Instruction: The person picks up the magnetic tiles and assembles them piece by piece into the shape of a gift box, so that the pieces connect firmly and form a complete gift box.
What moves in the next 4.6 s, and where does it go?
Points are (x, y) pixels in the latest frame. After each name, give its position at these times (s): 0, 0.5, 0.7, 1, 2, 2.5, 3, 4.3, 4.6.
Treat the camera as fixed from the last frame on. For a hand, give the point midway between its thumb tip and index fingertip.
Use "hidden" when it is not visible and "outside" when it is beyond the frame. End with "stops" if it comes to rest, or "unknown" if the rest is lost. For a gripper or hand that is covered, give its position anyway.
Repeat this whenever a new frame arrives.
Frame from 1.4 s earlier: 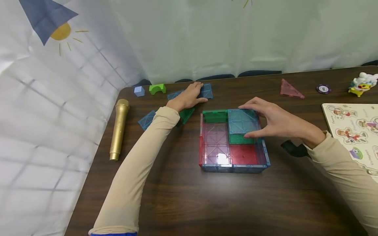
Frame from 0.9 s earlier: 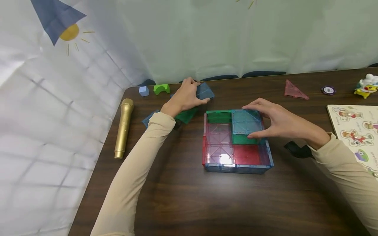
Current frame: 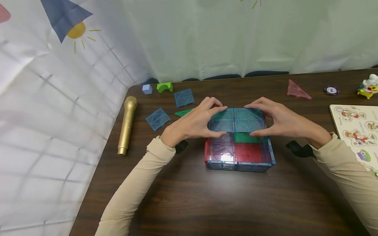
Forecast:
blue square magnetic tile: (184, 98) (184, 98) (184, 98) (184, 98) (194, 95) (223, 147) stops
blue square magnetic tile: (158, 119) (158, 119) (158, 119) (158, 119) (158, 119) (158, 119) (158, 119) (169, 116) (213, 122)
left hand: (221, 121) (221, 121) (220, 116) (190, 93) (192, 95) (221, 150) (219, 150) (165, 115) (212, 123)
right hand: (244, 122) (245, 122) (245, 122) (244, 123) (245, 123) (244, 122) (245, 122) (245, 121) (246, 114)

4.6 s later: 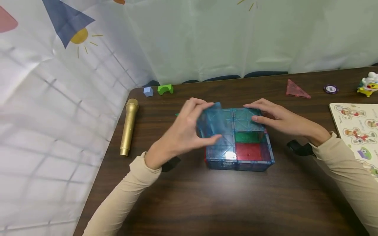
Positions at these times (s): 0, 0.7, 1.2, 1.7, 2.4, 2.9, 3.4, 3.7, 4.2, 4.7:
blue square magnetic tile: (211, 122) (256, 146) stops
green triangular magnetic tile: (188, 115) (188, 115) (188, 115) (190, 115) (190, 111) (202, 112) (217, 127) stops
pink triangular magnetic tile: (296, 90) (296, 90) (296, 90) (296, 90) (296, 90) (296, 90) (296, 90) (296, 90) (294, 89) (291, 81)
left hand: (211, 123) (256, 149) (239, 134) (187, 116) (180, 115) (193, 119) (209, 133) stops
right hand: (245, 113) (245, 113) (245, 112) (246, 113) (245, 113) (245, 113) (253, 107) (280, 89) (285, 88) (290, 80)

